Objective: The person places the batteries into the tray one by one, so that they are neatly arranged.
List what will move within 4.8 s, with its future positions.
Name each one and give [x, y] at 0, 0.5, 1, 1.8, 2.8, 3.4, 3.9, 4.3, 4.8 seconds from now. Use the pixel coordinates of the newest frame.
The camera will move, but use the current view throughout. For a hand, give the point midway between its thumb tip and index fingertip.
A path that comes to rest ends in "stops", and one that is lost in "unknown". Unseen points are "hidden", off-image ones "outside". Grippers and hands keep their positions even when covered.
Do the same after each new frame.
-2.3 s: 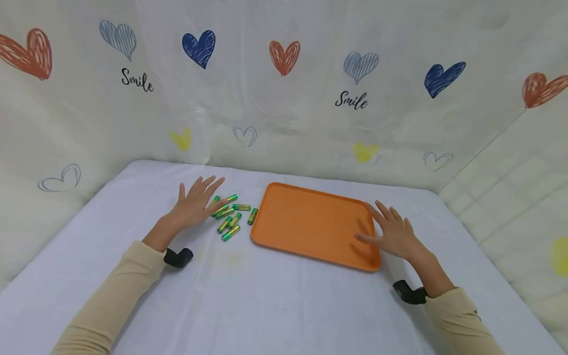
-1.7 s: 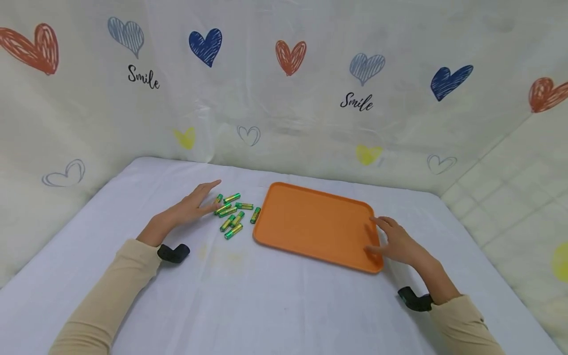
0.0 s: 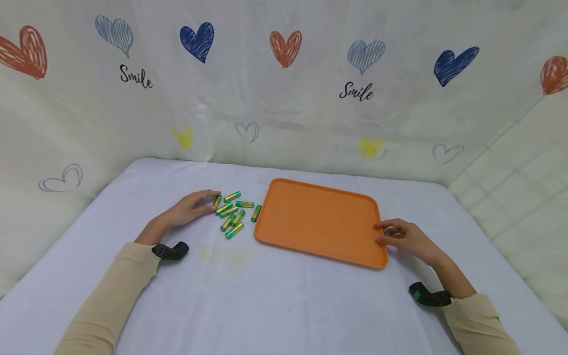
green and gold battery: [217, 200] [216, 199] [216, 193] [228, 191] [255, 185] [274, 182] [291, 179] [308, 180] [323, 184]
left hand: [225, 201] [223, 199] [222, 194] [234, 192] [261, 187] [279, 184] [297, 182] [315, 181] [330, 186]

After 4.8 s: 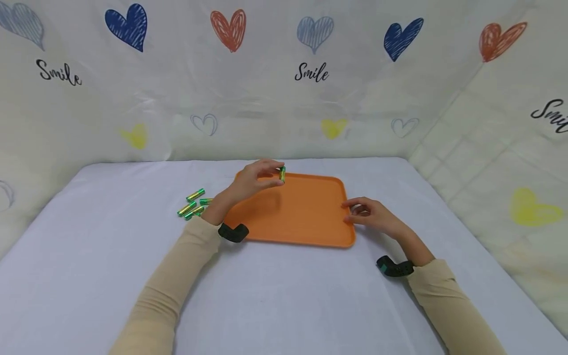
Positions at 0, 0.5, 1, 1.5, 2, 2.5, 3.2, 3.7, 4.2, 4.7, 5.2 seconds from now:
green and gold battery: [282, 174] [297, 179] [310, 186] [320, 189] [331, 194] [335, 199] [340, 202] stops
left hand: [291, 174] [307, 180] [319, 188] [329, 192] [341, 196] [346, 201] [353, 206] [354, 205] [354, 204] [352, 204] [346, 206]

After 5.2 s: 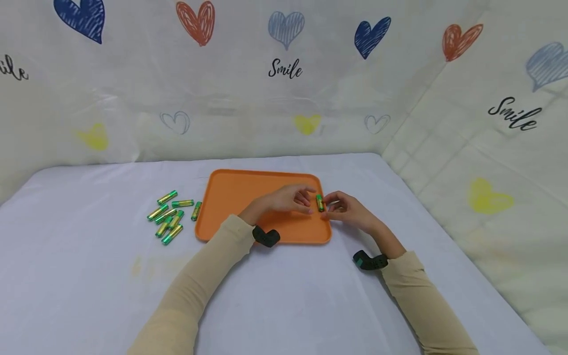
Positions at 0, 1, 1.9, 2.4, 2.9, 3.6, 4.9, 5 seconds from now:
left hand: [322, 203] [306, 207] [285, 205] [266, 202] [244, 204] [213, 210] [166, 204] [165, 204]

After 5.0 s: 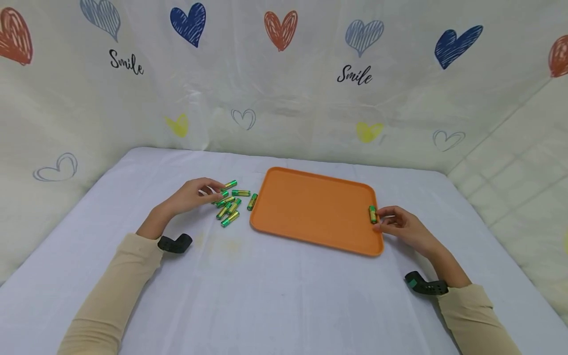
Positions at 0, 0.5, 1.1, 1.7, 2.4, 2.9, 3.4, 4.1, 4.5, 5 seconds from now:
green and gold battery: [220, 197] [220, 197] [218, 199] [215, 201] [218, 196] [227, 192] [243, 190] [264, 190] [277, 190] [294, 190]
left hand: [230, 193] [225, 196] [224, 199] [223, 202] [226, 199] [236, 196] [250, 192] [272, 192] [285, 193] [301, 193]

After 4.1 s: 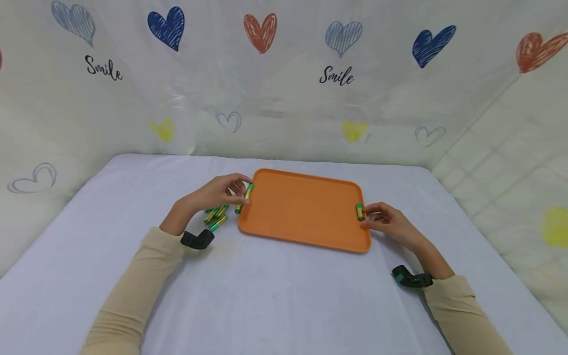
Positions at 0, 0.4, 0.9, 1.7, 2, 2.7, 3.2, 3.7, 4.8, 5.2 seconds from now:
green and gold battery: [248, 192] [261, 192] [277, 192] [302, 196] [309, 198] [326, 204] [339, 206] [349, 208] [355, 211] [356, 211]
left hand: [257, 194] [270, 195] [286, 195] [312, 198] [319, 201] [335, 208] [349, 210] [360, 212] [367, 214] [366, 212]

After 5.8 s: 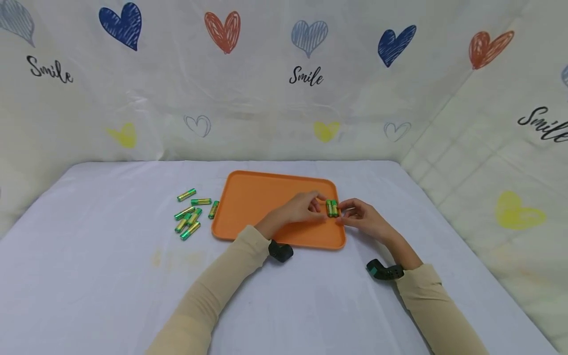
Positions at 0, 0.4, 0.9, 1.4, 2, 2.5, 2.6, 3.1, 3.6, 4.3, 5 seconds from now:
left hand: [335, 209] [329, 212] [318, 212] [305, 211] [290, 207] [272, 198] [265, 197] [237, 189] [215, 183] [199, 190] [197, 195]

